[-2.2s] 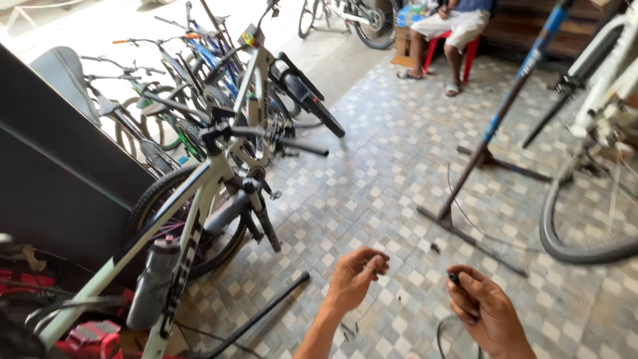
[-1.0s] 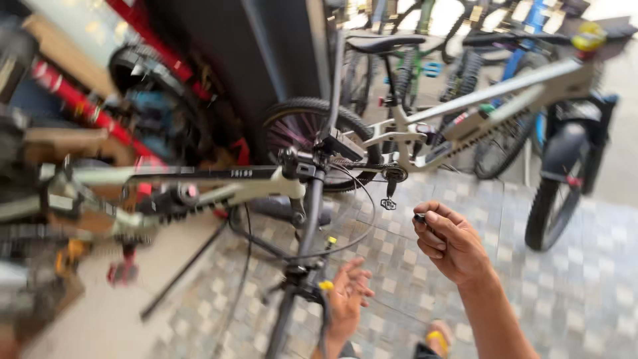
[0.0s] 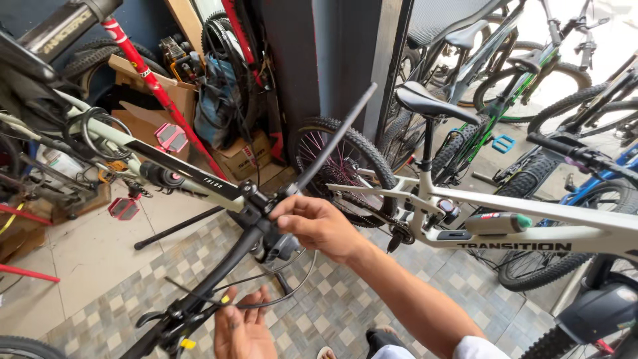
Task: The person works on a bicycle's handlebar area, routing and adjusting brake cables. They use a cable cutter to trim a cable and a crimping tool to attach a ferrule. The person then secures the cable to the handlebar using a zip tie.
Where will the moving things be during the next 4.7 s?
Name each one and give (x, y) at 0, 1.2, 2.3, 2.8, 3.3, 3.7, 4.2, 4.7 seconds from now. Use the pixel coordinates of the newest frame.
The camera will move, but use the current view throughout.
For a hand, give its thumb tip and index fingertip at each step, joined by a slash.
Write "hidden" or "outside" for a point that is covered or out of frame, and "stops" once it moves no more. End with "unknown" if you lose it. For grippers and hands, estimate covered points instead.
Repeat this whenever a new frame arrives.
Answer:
black brake hose: (289, 294) (317, 275) (317, 274) (295, 324) (293, 328) (302, 327) (284, 339) (262, 346)
left hand: (228, 311)/(232, 289) (311, 297)/(316, 285) (277, 266)/(290, 257) outside outside/(224, 348) (214, 348)/(233, 333) (204, 342)/(226, 326) (235, 355)/(235, 333)
right hand: (283, 220)/(275, 216) (273, 215)/(262, 220) (304, 301)/(295, 285) (317, 247)/(301, 249) (303, 219)/(308, 200) (294, 210)/(294, 196) (317, 270)/(323, 263) (276, 342)/(266, 328)

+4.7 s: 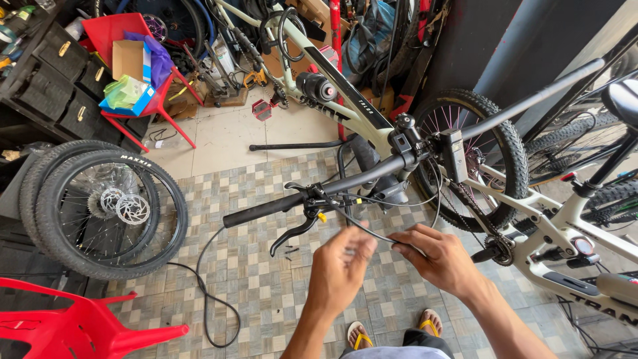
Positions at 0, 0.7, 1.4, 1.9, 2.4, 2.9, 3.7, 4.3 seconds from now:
black brake hose: (404, 242) (389, 227) (394, 227) hidden hidden hidden hidden hidden
left hand: (372, 239)/(369, 225) (345, 221)/(357, 198) (312, 262)/(307, 233) (186, 351)/(194, 312) (108, 330)/(115, 301) (87, 197)/(107, 202) (65, 118)/(79, 132) (38, 135)/(32, 133)
right hand: (397, 251)/(392, 237) (375, 236)/(373, 217) (359, 310)/(355, 307) outside outside/(90, 354) (81, 175)/(72, 172) (25, 100)/(18, 100) (4, 107)/outside

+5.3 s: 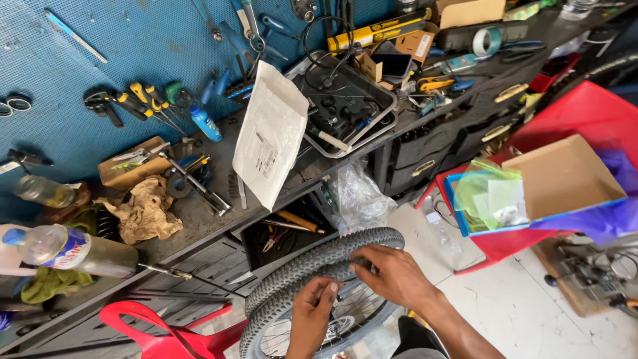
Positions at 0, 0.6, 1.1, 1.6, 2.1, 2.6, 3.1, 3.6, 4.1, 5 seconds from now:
black and yellow crimping tool: hidden hidden hidden hidden hidden (293, 55) (379, 39) (351, 327) outside outside
left hand: (334, 285)/(339, 288) (401, 268)/(400, 269) (366, 290)/(369, 289) (374, 271)/(375, 269) (382, 220)/(383, 224) (379, 219)/(380, 221) (403, 262)/(404, 264) outside outside (247, 358)/outside
right hand: (354, 269)/(355, 257) (395, 231)/(383, 220) (362, 239)/(354, 232) (313, 142)/(299, 132) (273, 125)/(262, 113) (289, 70)/(283, 40) (400, 27)/(362, 30) (366, 323)/(338, 317) outside (98, 102)/(108, 79)

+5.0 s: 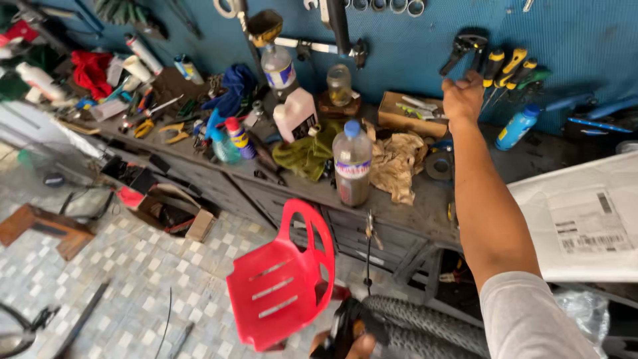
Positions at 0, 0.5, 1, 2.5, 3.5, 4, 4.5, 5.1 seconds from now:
red plastic chair with slotted seat: (284, 279) (284, 279) (284, 279) outside outside outside outside outside
black and yellow crimping tool: (344, 327) (314, 333) (289, 338) outside outside outside outside outside
black cable cutter: (467, 48) (491, 61) hidden outside outside outside outside outside
right hand: (447, 81)/(468, 70) (469, 60)/(482, 64) (499, 136)/(494, 136) outside/(277, 354) outside outside outside outside

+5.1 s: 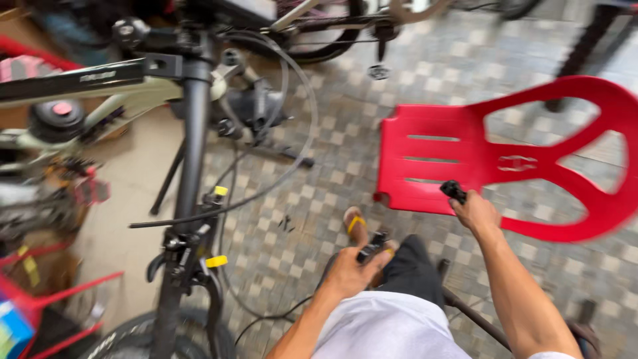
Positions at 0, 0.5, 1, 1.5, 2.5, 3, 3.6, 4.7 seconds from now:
black brake hose: (297, 165) (297, 165) (297, 165) (297, 165) (297, 165) (297, 165) (288, 161) (275, 151)
black bicycle handlebar: (197, 65) (197, 65) (197, 65) (197, 65) (197, 65) (197, 65) (195, 87) (203, 101)
red plastic chair with slotted seat: (493, 160) (452, 114) stops
black and yellow crimping tool: (372, 248) (415, 203) (422, 179) (397, 165) (369, 141) (334, 104) (362, 108) (329, 97)
black cable cutter: (455, 191) (472, 145) (458, 148) (460, 93) stops
left hand: (386, 258)/(372, 268) (432, 204)/(418, 224) (440, 174)/(429, 199) (419, 167)/(410, 180) (314, 214)/(318, 205) (232, 246)/(208, 225) (217, 236)/(198, 240) (193, 229)/(180, 233)
right hand: (451, 202)/(468, 200) (471, 161)/(477, 159) (450, 174)/(449, 163) (413, 145)/(387, 160) (366, 157)/(338, 128) (317, 111)/(309, 87) (307, 85)/(298, 113) (277, 87)/(277, 94)

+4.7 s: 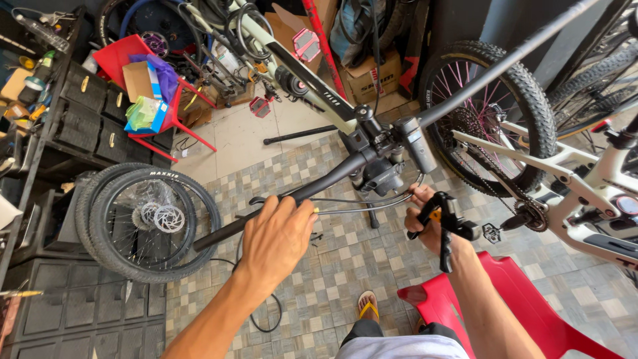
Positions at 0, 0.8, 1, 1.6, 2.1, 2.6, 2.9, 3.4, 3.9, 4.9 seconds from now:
black brake hose: (371, 208) (362, 224) (361, 227) (369, 224) (367, 219) (358, 221) (353, 221) (352, 221) (350, 222) (358, 221)
black bicycle handlebar: (371, 150) (365, 153) (367, 152) (369, 155) (369, 157) (362, 157) (356, 157) (354, 157) (354, 160) (364, 162)
black and yellow crimping tool: (442, 224) (426, 225) (424, 224) (434, 228) (435, 229) (431, 229) (433, 227) (427, 227) (425, 227) (434, 223)
left hand: (314, 219)/(307, 214) (312, 226)/(307, 217) (308, 226)/(304, 214) (307, 223)/(301, 214) (304, 223)/(299, 218) (307, 221)/(300, 216) (308, 222)/(303, 215) (307, 222)/(300, 216) (304, 225)/(299, 218) (297, 230)/(296, 221)
right hand: (419, 189)/(414, 190) (406, 187)/(400, 203) (405, 188)/(402, 205) (412, 190)/(410, 204) (415, 191)/(409, 200) (411, 191)/(407, 203) (414, 187)/(406, 201) (407, 189)/(401, 204) (406, 191)/(400, 202) (419, 191)/(411, 196)

